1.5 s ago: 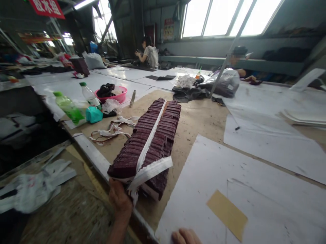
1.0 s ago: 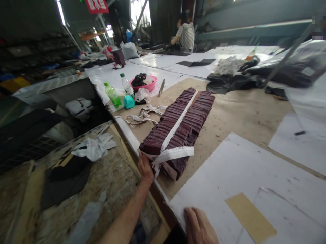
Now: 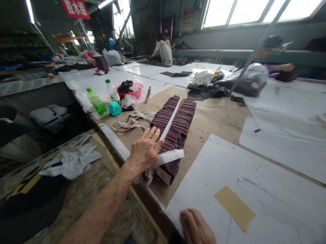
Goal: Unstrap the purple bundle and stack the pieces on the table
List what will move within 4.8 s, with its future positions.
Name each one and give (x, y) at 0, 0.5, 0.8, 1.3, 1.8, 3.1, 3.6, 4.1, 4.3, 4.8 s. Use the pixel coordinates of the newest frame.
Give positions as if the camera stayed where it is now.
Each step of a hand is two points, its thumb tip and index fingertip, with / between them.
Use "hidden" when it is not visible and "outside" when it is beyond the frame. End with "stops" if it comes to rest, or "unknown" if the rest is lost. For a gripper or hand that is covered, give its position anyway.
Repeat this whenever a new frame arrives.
bundle of purple fabric pieces: (172, 134) (172, 134) (172, 134) (167, 136) (168, 138) (165, 137) (167, 137) stops
white cloth strap: (164, 136) (164, 136) (160, 151) (153, 170) (151, 175) hidden hidden (148, 177) (146, 180) (149, 177)
right hand: (187, 222)/(180, 217) (171, 190)/(172, 178) (160, 164)/(157, 163) outside outside unknown

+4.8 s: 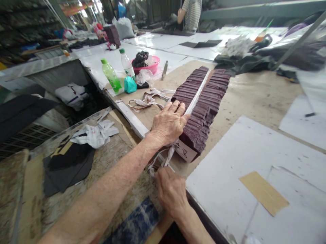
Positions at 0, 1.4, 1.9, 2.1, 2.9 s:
bundle of purple fabric pieces: (199, 108) (197, 110) (197, 111) (196, 111) (203, 101)
white cloth strap: (171, 152) (168, 153) (174, 147) (174, 147) (191, 112)
right hand: (159, 181)/(155, 186) (150, 200)/(147, 202) (207, 170)/(214, 162) (207, 171)/(213, 162) (185, 145)/(193, 130)

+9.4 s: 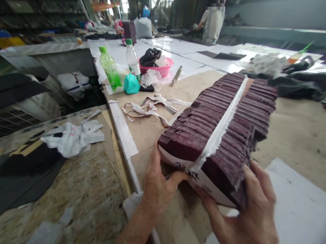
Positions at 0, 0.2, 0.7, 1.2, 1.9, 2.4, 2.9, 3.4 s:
white cloth strap: (210, 149) (207, 151) (202, 155) (197, 164) (196, 167) (198, 164) (203, 163) (196, 163)
left hand: (185, 171)/(157, 141) (178, 180)/(155, 156) (180, 173)/(183, 172) (178, 185)/(175, 200) (177, 194)/(174, 178) (164, 178)/(141, 155) (186, 187)/(184, 175) (191, 177)/(188, 173)
right hand: (204, 185)/(242, 164) (208, 189)/(260, 171) (198, 212)/(191, 198) (198, 199)/(189, 186) (189, 218)/(181, 211) (221, 221)/(247, 218) (232, 220)/(237, 209) (213, 228)/(202, 200)

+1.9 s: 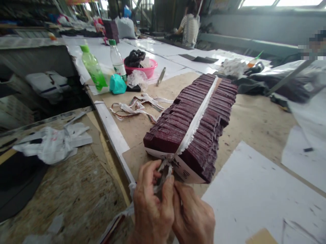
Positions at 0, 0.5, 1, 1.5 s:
white cloth strap: (179, 150) (181, 147) (184, 146) (179, 147)
left hand: (166, 174)/(163, 163) (155, 164)/(132, 148) (172, 166)/(171, 157) (176, 158)/(174, 156)
right hand: (176, 190)/(170, 188) (199, 186)/(214, 177) (206, 183)/(209, 174) (194, 193)/(186, 175)

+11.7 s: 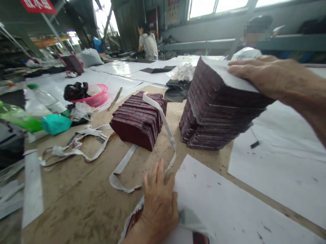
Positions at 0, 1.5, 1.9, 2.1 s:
white cloth strap: (172, 146) (135, 146) (133, 151) (133, 151)
left hand: (170, 195)/(175, 179) (92, 187)/(86, 164) (126, 189)/(120, 169) (125, 189)/(119, 170)

